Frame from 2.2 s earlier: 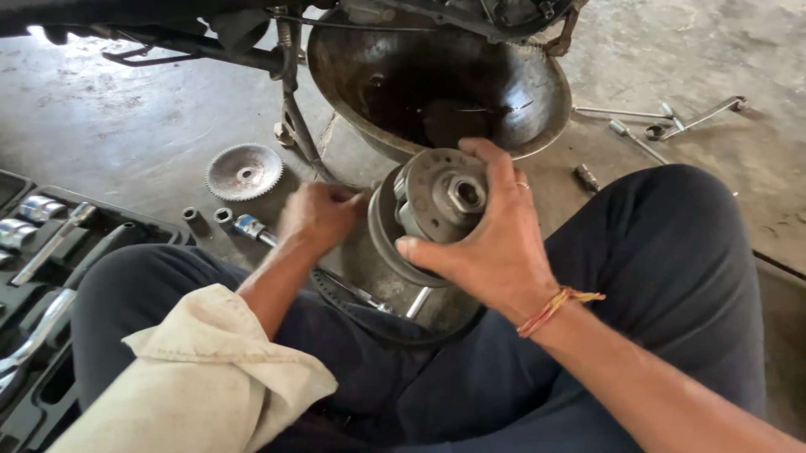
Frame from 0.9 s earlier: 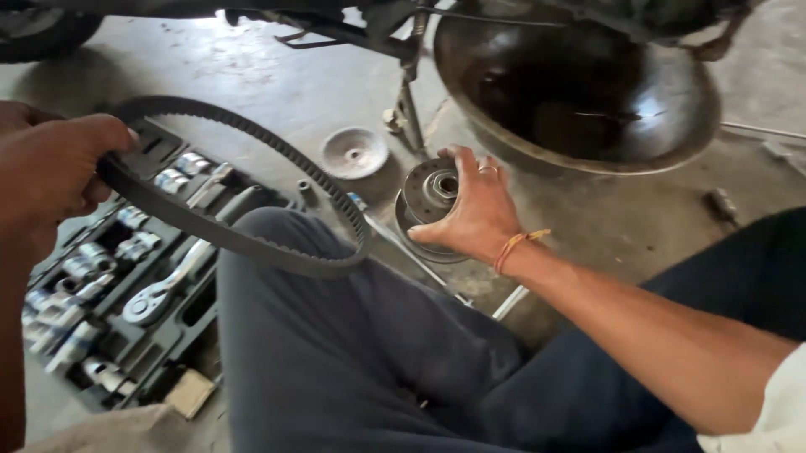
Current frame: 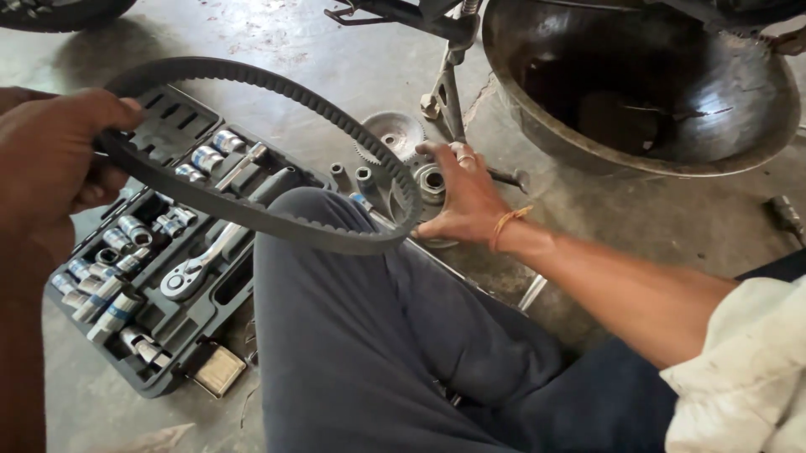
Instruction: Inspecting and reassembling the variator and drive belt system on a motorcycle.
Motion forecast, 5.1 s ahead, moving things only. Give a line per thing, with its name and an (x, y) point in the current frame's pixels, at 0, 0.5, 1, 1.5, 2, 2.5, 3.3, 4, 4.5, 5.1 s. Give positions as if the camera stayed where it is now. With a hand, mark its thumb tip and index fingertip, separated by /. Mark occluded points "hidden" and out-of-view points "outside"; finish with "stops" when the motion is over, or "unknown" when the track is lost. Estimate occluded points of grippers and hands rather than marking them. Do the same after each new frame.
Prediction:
grey metal clutch pulley assembly: (428, 195) (463, 170) stops
black toothed drive belt: (258, 155) (438, 155) (548, 157) (592, 171) (622, 121) (602, 102) (661, 124) (676, 124) (683, 62) (681, 105)
left hand: (129, 107)/(129, 129) (314, 136)/(311, 149) (463, 121)/(449, 122) outside/(564, 64) (530, 140)/(533, 160) (500, 119)/(517, 152) (527, 101)/(582, 122) (544, 118)/(582, 152) (576, 151)/(602, 183) (503, 118)/(536, 140)
right hand: (416, 233)/(420, 146) (516, 167)/(493, 174) (662, 174)/(633, 177) (603, 225)/(585, 225) (630, 197)/(587, 235) (741, 143)/(728, 146) outside/(783, 170) outside outside/(800, 165) outside

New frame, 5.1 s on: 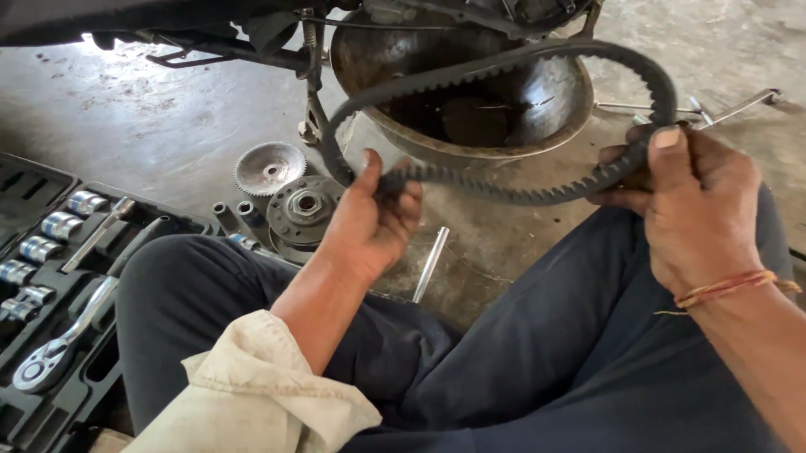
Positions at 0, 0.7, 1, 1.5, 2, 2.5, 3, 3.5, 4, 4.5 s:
black toothed drive belt: (499, 123) (468, 118) (471, 116) (505, 100) (500, 115) (491, 123) (496, 92) (492, 131) (483, 133) (511, 135)
left hand: (368, 152)/(402, 167) (372, 141)/(422, 145) (373, 147)/(418, 150) (384, 165)/(408, 178) (394, 170)/(423, 186) (388, 152)/(424, 172) (386, 150)/(407, 177) (458, 174)/(467, 188) (443, 169)/(461, 174) (458, 179)/(466, 195)
right hand: (659, 126)/(629, 141) (582, 148)/(560, 144) (596, 144)/(573, 142) (654, 79)/(620, 97) (627, 120)/(592, 128) (622, 141)/(591, 141) (537, 145)/(529, 161) (524, 181)/(514, 192) (520, 170)/(503, 189) (527, 180)/(522, 200)

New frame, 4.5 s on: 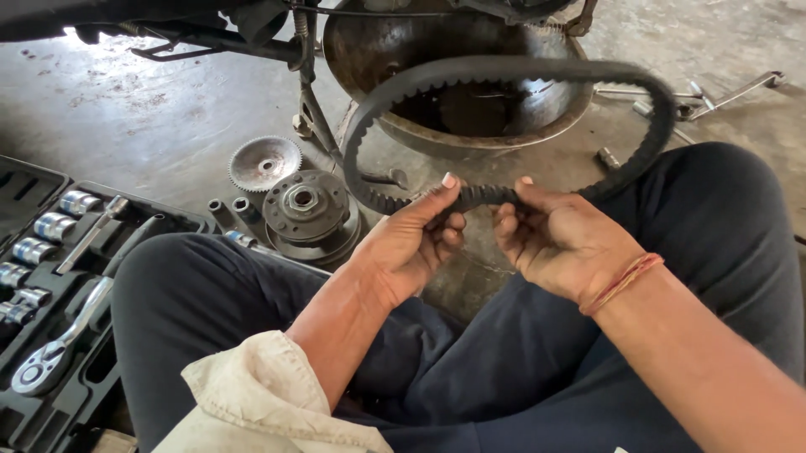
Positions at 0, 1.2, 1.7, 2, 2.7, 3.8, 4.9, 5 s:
black toothed drive belt: (504, 133) (531, 134) (478, 133) (478, 134) (483, 134) (493, 93) (471, 128) (473, 127)
left hand: (450, 181)/(458, 196) (435, 197)/(431, 205) (417, 186)/(431, 196) (419, 184)/(433, 194) (419, 183)/(437, 191) (392, 184)/(397, 202) (399, 201)/(413, 210) (398, 201)/(413, 212)
right hand: (521, 180)/(516, 200) (502, 200)/(489, 212) (499, 196)/(483, 208) (500, 191)/(485, 204) (502, 187)/(490, 201) (522, 165)/(515, 179) (522, 191)/(506, 196) (521, 192)/(506, 197)

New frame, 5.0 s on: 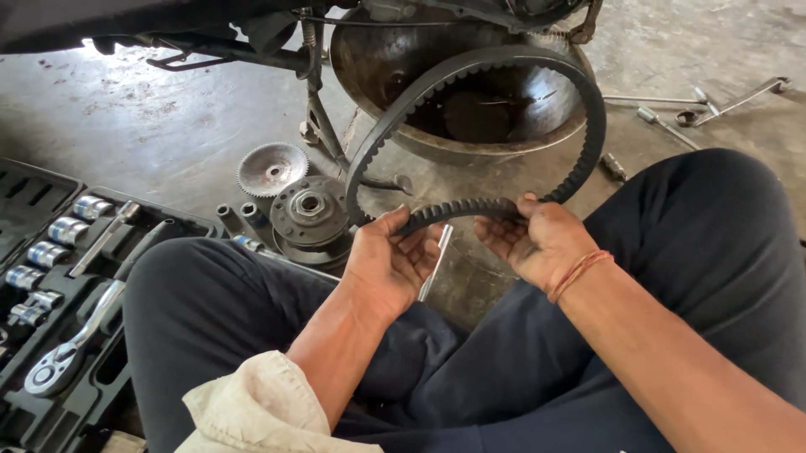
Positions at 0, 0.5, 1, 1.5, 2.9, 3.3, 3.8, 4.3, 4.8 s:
black toothed drive belt: (475, 136) (486, 132) (469, 135) (380, 195) (221, 186) (216, 164) stops
left hand: (402, 207)/(417, 218) (408, 221)/(418, 234) (381, 183)/(367, 187) (309, 210)/(288, 201) (188, 200)/(190, 217) (213, 195)/(194, 204) (384, 46)/(376, 40) outside outside
right hand: (524, 198)/(509, 204) (519, 209)/(504, 217) (506, 210)/(492, 227) (447, 227)/(444, 260) (460, 217)/(449, 251) (448, 197)/(442, 224) (458, 45)/(459, 57) outside outside

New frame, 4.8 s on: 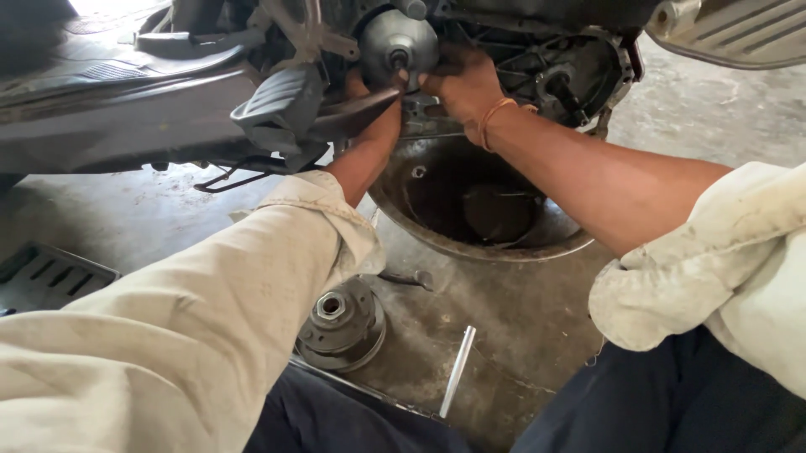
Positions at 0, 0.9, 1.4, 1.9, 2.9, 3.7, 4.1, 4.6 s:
left hand: (406, 72)/(359, 64) (402, 77)/(354, 69) (393, 77)/(362, 75) (396, 77)/(366, 76) (392, 78)/(362, 83) (380, 71)/(358, 76) (388, 75)/(362, 78) (384, 81)/(366, 81)
right hand: (417, 77)/(426, 47) (409, 81)/(416, 47) (406, 79)/(421, 47) (400, 83)/(420, 48) (383, 82)/(412, 37) (380, 80)/(408, 29) (387, 78)/(417, 28) (390, 77)/(420, 45)

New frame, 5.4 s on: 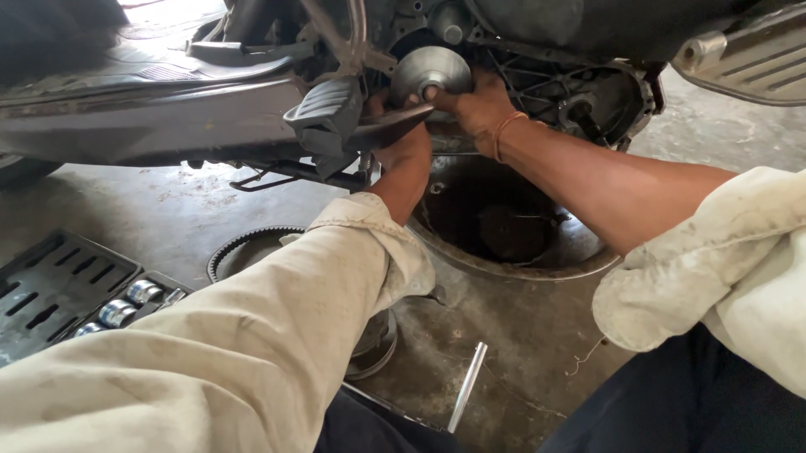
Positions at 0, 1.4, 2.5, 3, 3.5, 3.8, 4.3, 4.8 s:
silver variator pulley with rollers: (431, 79) (466, 179) (459, 268) (501, 257) (482, 293) (462, 302) (478, 315) (509, 310)
left hand: (418, 95)/(390, 90) (406, 158)/(440, 145) (422, 248)/(455, 234) (446, 237)/(480, 239) (436, 253)/(460, 265) (417, 275)/(445, 278) (425, 282)/(457, 290) (428, 260)/(467, 252)
right hand: (424, 92)/(438, 76) (462, 198)/(488, 170) (462, 273)/(465, 265) (501, 278)/(521, 245) (494, 312)/(502, 280) (523, 317)/(505, 268) (531, 296)/(512, 298) (556, 286)/(539, 293)

